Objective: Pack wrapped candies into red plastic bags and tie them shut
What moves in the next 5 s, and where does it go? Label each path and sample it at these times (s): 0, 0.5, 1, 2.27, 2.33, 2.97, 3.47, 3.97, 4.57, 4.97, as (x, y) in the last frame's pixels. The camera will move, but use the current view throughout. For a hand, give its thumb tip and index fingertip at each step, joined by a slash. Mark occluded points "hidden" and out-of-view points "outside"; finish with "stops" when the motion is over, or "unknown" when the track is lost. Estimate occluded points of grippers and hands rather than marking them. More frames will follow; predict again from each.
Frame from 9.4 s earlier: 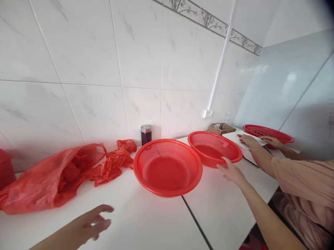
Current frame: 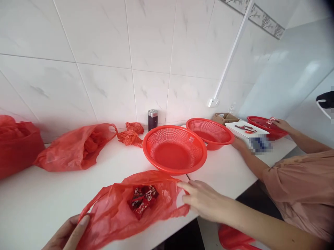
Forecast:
red plastic bag: (137, 207) (147, 218) (141, 210) (106, 209) (108, 208) (127, 202) (134, 208) (141, 215) (136, 211) (140, 206)
right hand: (187, 206)/(185, 206) (182, 130)/(168, 131) (164, 146)/(156, 146) (140, 197)/(139, 196) (139, 196)/(138, 195) (143, 170)/(138, 173) (142, 174)/(133, 172) (151, 185)/(147, 187) (163, 193)/(158, 192) (155, 188)/(153, 191)

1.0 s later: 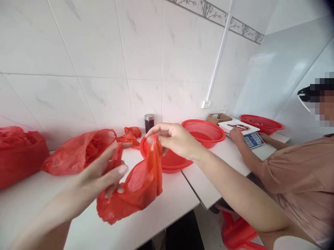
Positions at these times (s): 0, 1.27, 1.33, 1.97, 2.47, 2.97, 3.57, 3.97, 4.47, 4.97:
red plastic bag: (133, 187) (107, 201) (109, 199) (123, 187) (130, 196) (137, 203) (134, 203) (137, 200) (141, 197) (134, 197)
right hand: (149, 139)/(144, 140) (137, 190)/(136, 189) (135, 188)/(134, 187) (135, 161)/(132, 163) (136, 167)/(129, 167) (145, 178)/(142, 179) (158, 186)/(153, 186) (151, 184)/(150, 187) (164, 185)/(159, 186) (165, 177)/(165, 182)

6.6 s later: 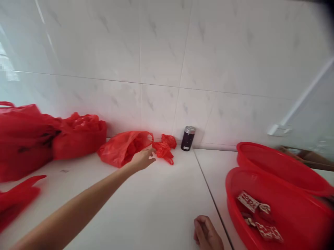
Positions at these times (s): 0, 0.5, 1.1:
red plastic bag: (163, 151) (166, 154) (168, 201)
left hand: (154, 157)/(154, 152) (161, 149)/(160, 153) (133, 201)/(135, 197)

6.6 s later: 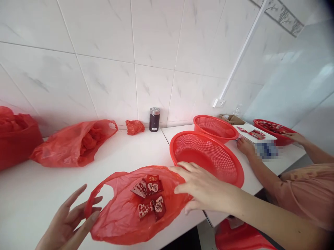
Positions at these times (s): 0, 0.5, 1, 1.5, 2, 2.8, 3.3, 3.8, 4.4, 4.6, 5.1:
red plastic bag: (140, 206) (123, 204) (134, 190) (131, 190) (130, 189) (121, 200) (129, 205) (131, 200) (127, 201) (124, 200) (132, 196)
right hand: (182, 206)/(178, 195) (189, 138)/(181, 140) (136, 145)/(123, 145) (147, 155)/(143, 157) (140, 155)/(132, 150) (150, 161)/(146, 165) (142, 174)/(140, 177) (145, 172)/(144, 174) (157, 168)/(155, 168) stops

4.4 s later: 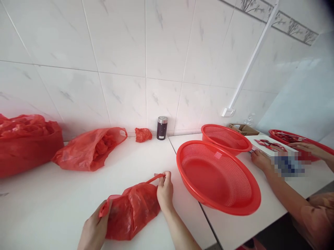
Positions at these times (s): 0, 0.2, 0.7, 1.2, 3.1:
red plastic bag: (131, 210) (129, 209) (137, 205) (129, 196) outside
left hand: (108, 201)/(113, 208) (97, 213)/(102, 220) (130, 194)/(134, 188) (126, 183)/(125, 188) (44, 180)/(36, 171)
right hand: (163, 177)/(161, 176) (163, 178)/(161, 177) (162, 176)/(161, 177) (148, 186)/(147, 182) (148, 183)/(149, 186)

